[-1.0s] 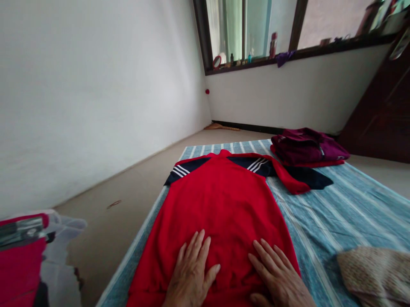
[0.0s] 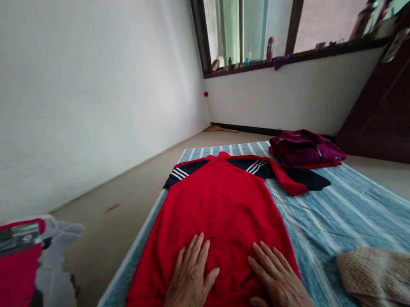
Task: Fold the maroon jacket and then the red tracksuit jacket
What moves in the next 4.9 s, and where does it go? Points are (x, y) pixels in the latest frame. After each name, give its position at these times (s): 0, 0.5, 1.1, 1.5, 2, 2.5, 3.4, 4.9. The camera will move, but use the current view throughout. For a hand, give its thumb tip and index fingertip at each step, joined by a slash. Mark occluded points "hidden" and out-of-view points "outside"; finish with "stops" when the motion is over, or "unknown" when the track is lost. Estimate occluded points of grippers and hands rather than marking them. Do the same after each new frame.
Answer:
red tracksuit jacket with navy sleeves: (218, 220) (218, 220) (218, 220) (218, 220) (218, 220) (218, 220) (216, 214) (220, 206)
left hand: (211, 268)/(209, 242) (211, 268)/(209, 242) (211, 268)/(209, 242) (210, 268)/(209, 242) (209, 267)/(208, 242) (209, 266)/(207, 241) (202, 265)/(205, 239) (231, 158)/(228, 160)
right hand: (252, 299)/(245, 259) (252, 299)/(245, 258) (251, 300)/(245, 258) (251, 301)/(245, 259) (250, 300)/(245, 258) (258, 286)/(255, 253) (297, 184)/(292, 186) (276, 228)/(276, 225)

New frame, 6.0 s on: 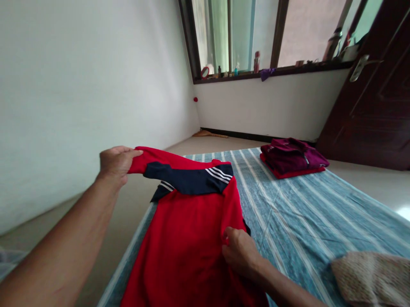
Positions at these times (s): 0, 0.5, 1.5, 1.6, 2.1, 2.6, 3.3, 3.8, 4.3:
red tracksuit jacket with navy sleeves: (195, 232) (195, 232) (194, 240) (194, 240) (192, 237) stops
left hand: (145, 152)/(137, 151) (132, 154)/(122, 156) (146, 182)/(138, 181) (150, 185)/(141, 180) (239, 229)/(236, 214) (236, 224)/(237, 212) (246, 219)/(240, 207) (247, 218)/(239, 203) (248, 214)/(241, 203)
right hand: (231, 248)/(224, 240) (228, 248)/(220, 242) (222, 255)/(222, 248) (220, 256)/(222, 247) (239, 270)/(232, 277) outside/(220, 284) outside/(218, 285) unknown

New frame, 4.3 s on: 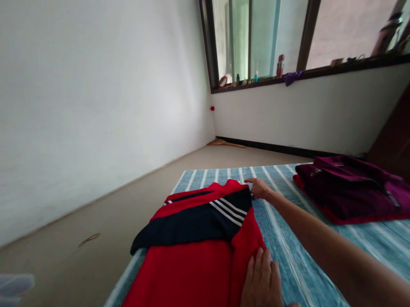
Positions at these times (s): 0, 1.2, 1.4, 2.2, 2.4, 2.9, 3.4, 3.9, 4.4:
red tracksuit jacket with navy sleeves: (200, 264) (200, 271) (199, 272) (199, 270) (200, 271) (197, 272) (198, 270) (204, 277) (204, 277)
left hand: (296, 299)/(277, 264) (273, 276)/(277, 264) (269, 263)/(262, 246) (196, 230)/(205, 234) (197, 234)/(203, 238) (256, 222)/(248, 210) (261, 220)/(249, 202) (262, 220)/(251, 203) (255, 234)/(244, 215)
right hand: (252, 191)/(243, 184) (244, 189)/(245, 190) (247, 189)/(246, 189) (244, 188)/(243, 186) (242, 189)/(243, 184) (242, 187)/(244, 182) (242, 186)/(245, 182) (244, 192)/(241, 195) (236, 203)/(238, 192)

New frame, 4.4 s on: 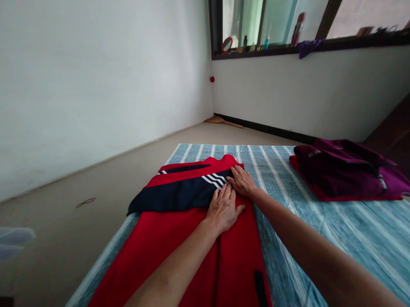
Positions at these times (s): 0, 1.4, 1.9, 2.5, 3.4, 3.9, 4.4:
red tracksuit jacket with navy sleeves: (192, 240) (192, 240) (192, 240) (192, 240) (201, 232) (195, 237) (192, 240)
left hand: (243, 206)/(235, 190) outside outside outside (125, 201)/(128, 198) (103, 166)/(101, 160) outside
right hand: (228, 178)/(231, 169) (224, 269)/(232, 233) outside/(221, 257) (212, 302)/(221, 256) (205, 228)/(217, 206) (205, 228)/(216, 206) (243, 189)/(228, 191)

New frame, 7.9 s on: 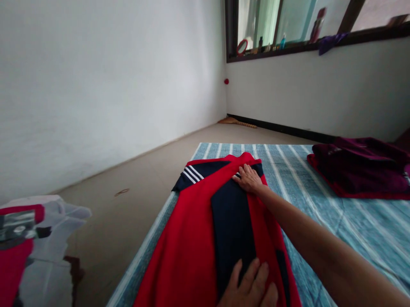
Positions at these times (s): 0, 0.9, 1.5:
right hand: (232, 176)/(238, 169) (227, 248)/(231, 219) unknown

